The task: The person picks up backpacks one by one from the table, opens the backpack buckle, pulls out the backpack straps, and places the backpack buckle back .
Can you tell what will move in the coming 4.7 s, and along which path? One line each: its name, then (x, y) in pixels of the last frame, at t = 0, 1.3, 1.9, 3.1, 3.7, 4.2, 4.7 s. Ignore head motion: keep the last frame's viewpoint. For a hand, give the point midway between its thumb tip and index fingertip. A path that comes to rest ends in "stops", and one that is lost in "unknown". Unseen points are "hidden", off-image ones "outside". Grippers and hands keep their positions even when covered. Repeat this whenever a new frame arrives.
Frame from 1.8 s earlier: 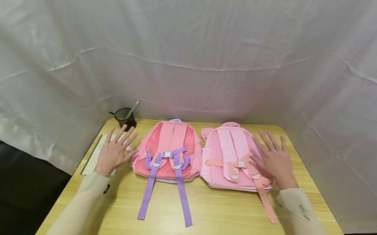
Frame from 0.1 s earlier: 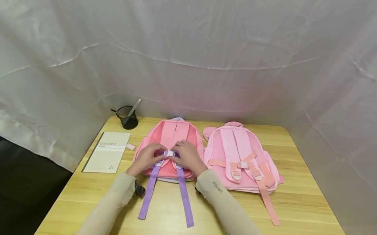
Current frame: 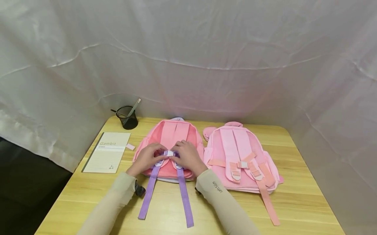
right hand: (171, 154) (173, 155) (173, 155) (175, 154) (177, 152) (180, 153) (182, 154)

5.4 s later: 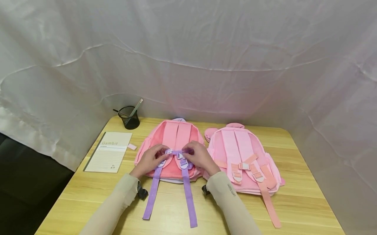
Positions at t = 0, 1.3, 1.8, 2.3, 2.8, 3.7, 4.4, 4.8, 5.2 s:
right hand: (183, 153) (173, 152) stops

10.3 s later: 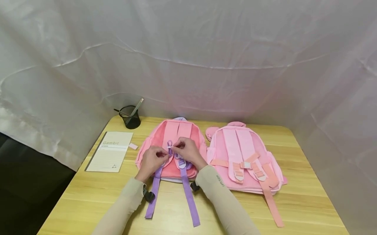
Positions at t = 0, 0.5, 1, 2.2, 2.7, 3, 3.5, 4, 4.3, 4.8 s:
left hand: (170, 155) (170, 153) (171, 151) (172, 151) (173, 140) stops
right hand: (174, 148) (174, 145) (176, 144) stops

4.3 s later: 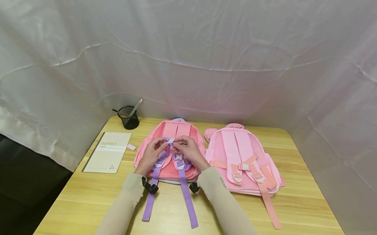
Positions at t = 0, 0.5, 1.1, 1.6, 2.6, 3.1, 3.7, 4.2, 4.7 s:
left hand: (168, 141) (169, 143) (171, 147) (172, 151) (173, 152) (175, 150) (174, 152) stops
right hand: (175, 143) (174, 142) (174, 142) (174, 139) (178, 137) (185, 137) (191, 139) (194, 142) (195, 145)

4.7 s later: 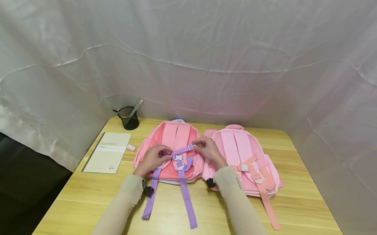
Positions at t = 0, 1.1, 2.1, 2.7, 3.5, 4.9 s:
left hand: (173, 155) (173, 154) (174, 151) (202, 156) (240, 167) (240, 169)
right hand: (194, 146) (193, 148) (198, 145) (224, 148) (245, 168) (244, 170)

